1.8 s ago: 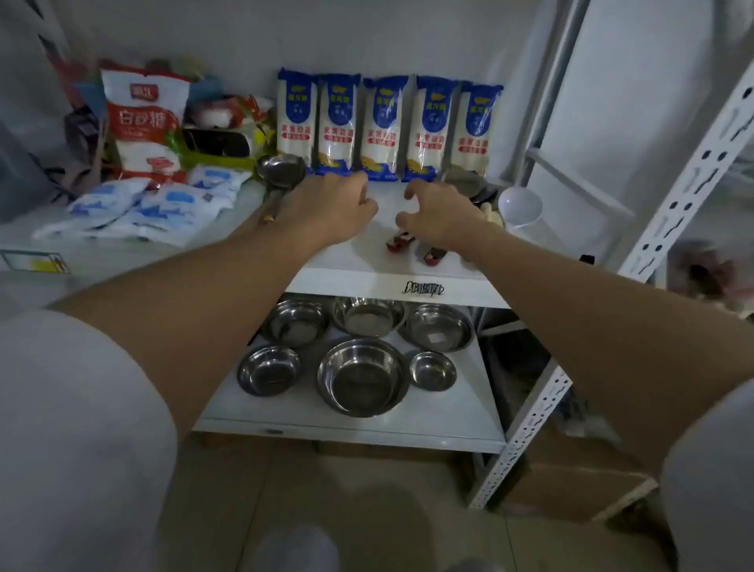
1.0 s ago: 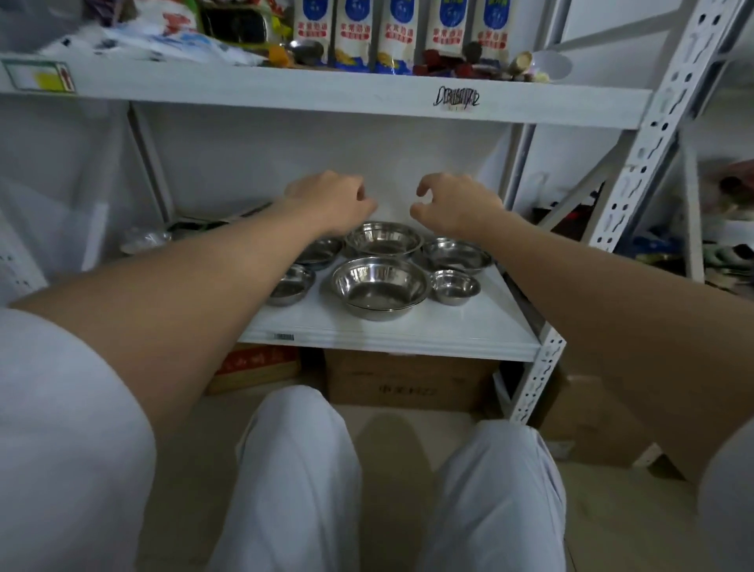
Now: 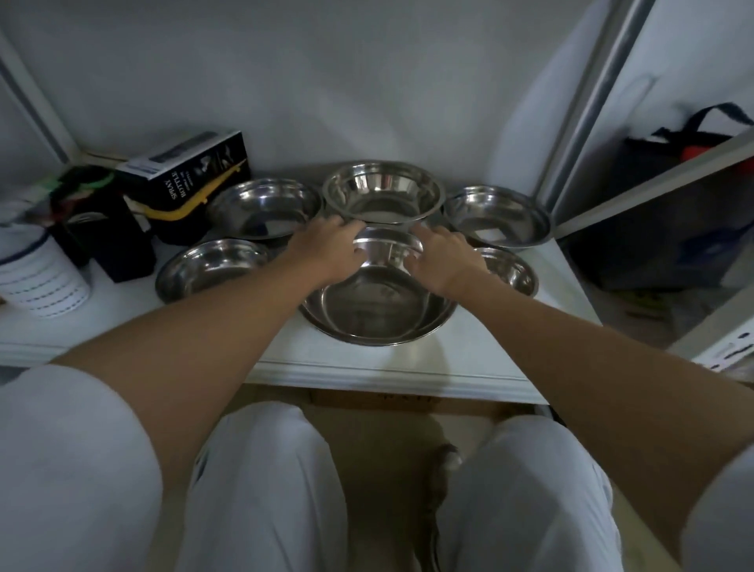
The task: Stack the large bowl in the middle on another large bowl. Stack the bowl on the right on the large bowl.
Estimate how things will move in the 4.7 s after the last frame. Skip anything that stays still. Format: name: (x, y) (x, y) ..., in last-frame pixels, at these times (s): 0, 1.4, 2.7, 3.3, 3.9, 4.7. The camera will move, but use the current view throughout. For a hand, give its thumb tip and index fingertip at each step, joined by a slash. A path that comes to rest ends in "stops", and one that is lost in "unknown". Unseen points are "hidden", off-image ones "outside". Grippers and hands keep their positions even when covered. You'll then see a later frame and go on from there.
large deep steel bowl: (383, 195) (389, 187) (366, 254) (371, 283) stops
shallow steel bowl: (265, 210) (265, 210) (265, 210) (265, 210) (266, 206) (337, 197)
left hand: (364, 250)/(361, 223) (367, 187)/(365, 188) (293, 284)/(305, 269) (305, 275)/(289, 284) (294, 234)/(295, 227) (359, 203)/(367, 203)
right hand: (406, 255)/(410, 229) (393, 193)/(400, 194) (432, 262)/(439, 256) (423, 286)/(435, 268) (445, 231)/(448, 227) (474, 233)/(468, 221)

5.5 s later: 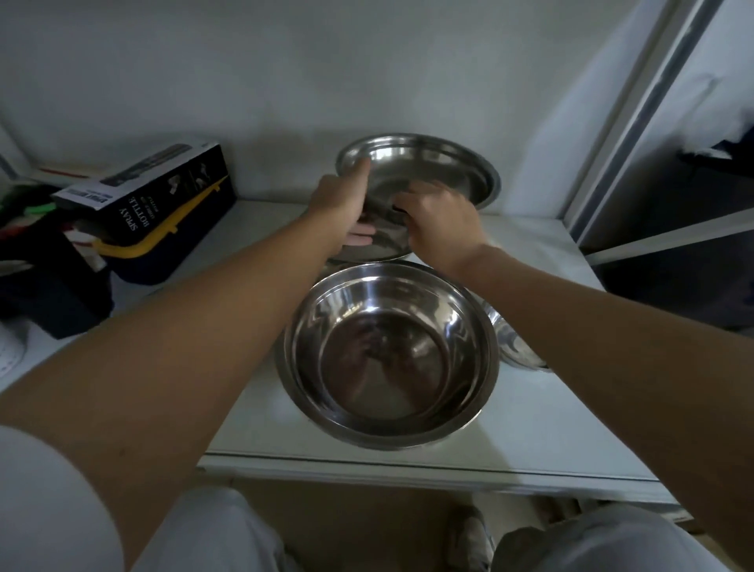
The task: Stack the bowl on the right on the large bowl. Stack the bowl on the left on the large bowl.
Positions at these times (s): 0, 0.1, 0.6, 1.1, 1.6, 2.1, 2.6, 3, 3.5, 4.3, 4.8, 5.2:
largest steel bowl: (388, 357) (388, 357) (388, 357) (388, 357) (388, 357) (384, 356) (315, 358) (314, 366) stops
large deep steel bowl: (388, 353) (388, 353) (388, 353) (388, 353) (388, 353) (382, 355) (313, 354) (315, 360) (315, 360) (315, 360) hidden hidden
shallow steel bowl with white sticker: (418, 177) (396, 178) (351, 200) (361, 226) (349, 238) (349, 238) (349, 238) (349, 238) (345, 222) (297, 249) (302, 356) (314, 353)
left hand: (368, 159)/(367, 191) (354, 191)/(353, 205) (307, 228)/(315, 230) (313, 230)/(300, 247) (289, 251)/(275, 257) (246, 341)/(233, 343) (196, 322)/(199, 324) (277, 287)/(280, 270) (299, 234)/(300, 215) (217, 256)/(209, 241) (223, 363)/(216, 341) (231, 351)/(220, 341)
right hand: (417, 215)/(397, 204) (391, 218)/(372, 205) (403, 221)/(409, 210) (401, 241)/(413, 240) (409, 260)/(433, 258) (456, 297)/(458, 301) (398, 295)/(408, 309) (383, 273)/(387, 280) (382, 242)/(380, 235) (406, 227)/(397, 220) (421, 337)/(413, 333) (415, 327)/(413, 330)

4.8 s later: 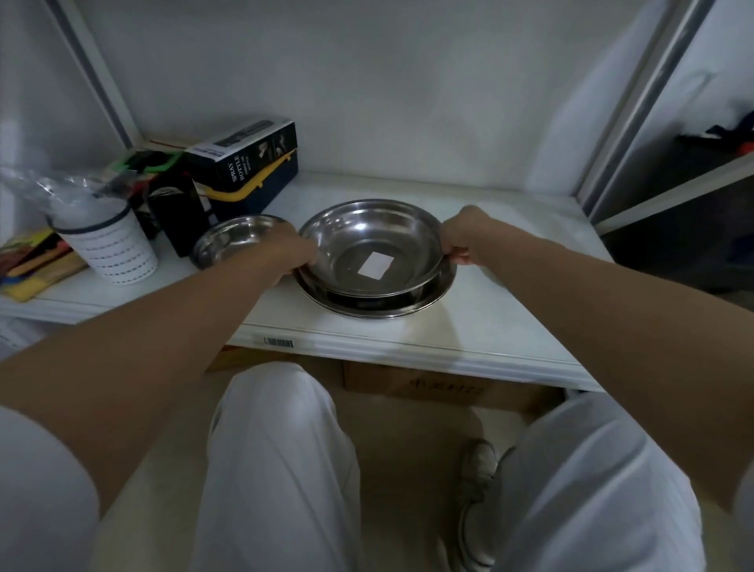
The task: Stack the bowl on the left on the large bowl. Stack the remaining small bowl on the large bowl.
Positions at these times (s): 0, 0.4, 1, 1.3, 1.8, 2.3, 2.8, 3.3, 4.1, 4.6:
small steel bowl with red label: (240, 244) (240, 244) (240, 244) (248, 247) (245, 197) (326, 163) (387, 258) (381, 263) stops
smallest steel bowl: (539, 259) (539, 259) (539, 259) (539, 259) (539, 259) (539, 259) (539, 259) (539, 259) (542, 264) (502, 202)
left hand: (314, 261)/(305, 252) (316, 257)/(305, 255) (226, 253)/(189, 250) (227, 266)/(215, 260) (220, 211)/(208, 207) (282, 171)/(272, 150) (354, 261)/(348, 251) (366, 238)/(364, 242) (519, 258)/(499, 249) (470, 198)/(461, 198)
right hand: (454, 253)/(449, 245) (449, 250)/(448, 248) (364, 221)/(365, 225) (355, 231)/(352, 234) (315, 185)/(314, 170) (377, 154)/(363, 151) (428, 257)/(424, 255) (449, 235)/(448, 229) (567, 259)/(559, 259) (528, 194)/(515, 188)

